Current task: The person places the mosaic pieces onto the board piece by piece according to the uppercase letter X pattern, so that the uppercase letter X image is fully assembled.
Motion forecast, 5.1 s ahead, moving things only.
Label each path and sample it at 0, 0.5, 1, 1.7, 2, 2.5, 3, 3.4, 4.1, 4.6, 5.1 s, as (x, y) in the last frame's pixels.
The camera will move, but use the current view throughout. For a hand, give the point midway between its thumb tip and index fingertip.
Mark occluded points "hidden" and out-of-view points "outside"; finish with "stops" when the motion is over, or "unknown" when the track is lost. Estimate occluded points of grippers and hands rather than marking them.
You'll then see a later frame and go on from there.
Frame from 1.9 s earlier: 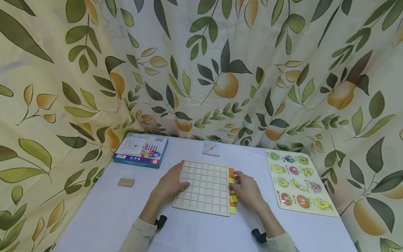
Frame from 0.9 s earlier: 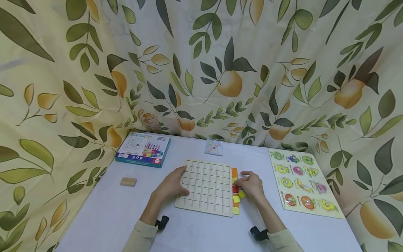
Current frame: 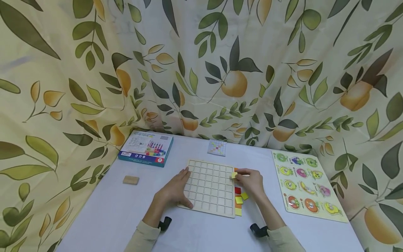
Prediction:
yellow square tile: (234, 175) (220, 170) (207, 168) (197, 169) stops
right hand: (242, 173) (229, 168) (216, 165) (206, 165) (205, 166) (215, 162) (230, 168) (241, 181) (248, 199) (247, 199) (247, 189)

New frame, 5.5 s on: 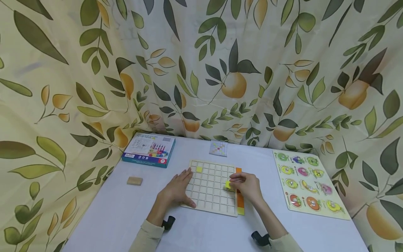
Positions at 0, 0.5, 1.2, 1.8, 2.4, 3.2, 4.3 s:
yellow square tile: (229, 185) (213, 178) (204, 176) stops
red square tile: (240, 190) (240, 190) (240, 190) (240, 190) (240, 190) (240, 189) (226, 182)
right hand: (237, 181) (222, 173) (212, 172) (223, 172) (242, 180) (248, 188) (235, 179)

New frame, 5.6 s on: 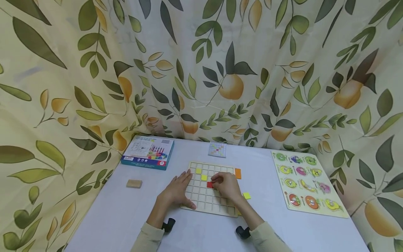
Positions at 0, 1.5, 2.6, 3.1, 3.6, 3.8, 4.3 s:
yellow square tile: (247, 195) (246, 195) (234, 190) (219, 190) (216, 193) stops
right hand: (219, 182) (256, 195) (244, 187) (228, 187) (225, 188) (226, 188) (239, 189)

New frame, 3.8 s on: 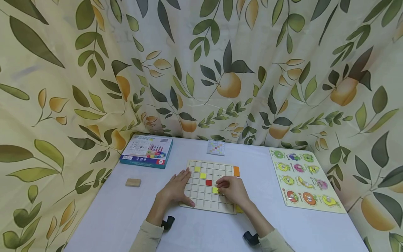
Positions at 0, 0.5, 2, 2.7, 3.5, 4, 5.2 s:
yellow square tile: (239, 209) (239, 209) (240, 210) (236, 201) (222, 198) stops
right hand: (225, 186) (237, 186) (247, 210) (244, 197) (230, 194) (234, 195) (247, 201)

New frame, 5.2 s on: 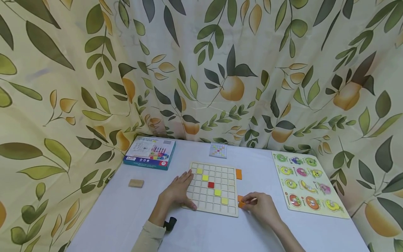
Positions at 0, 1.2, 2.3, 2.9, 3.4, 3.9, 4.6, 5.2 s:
orange square tile: (242, 204) (229, 176) (225, 174) stops
orange square tile: (239, 176) hidden hidden hidden (239, 178) (239, 176) (238, 176) (224, 177)
right hand: (250, 204) (238, 173) (233, 172) (244, 172) (246, 177) (247, 177) (245, 174) (231, 175)

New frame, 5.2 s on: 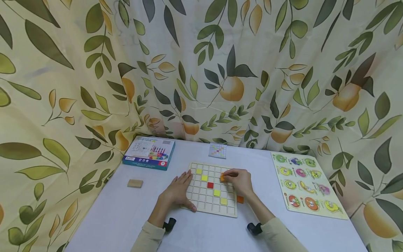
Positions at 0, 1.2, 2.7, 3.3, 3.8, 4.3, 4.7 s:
orange square tile: (240, 200) (240, 200) (242, 196) (232, 183) (211, 183) (205, 186) (203, 189)
right hand: (231, 175) (225, 178) (250, 194) (240, 180) (220, 180) (213, 183) (211, 186)

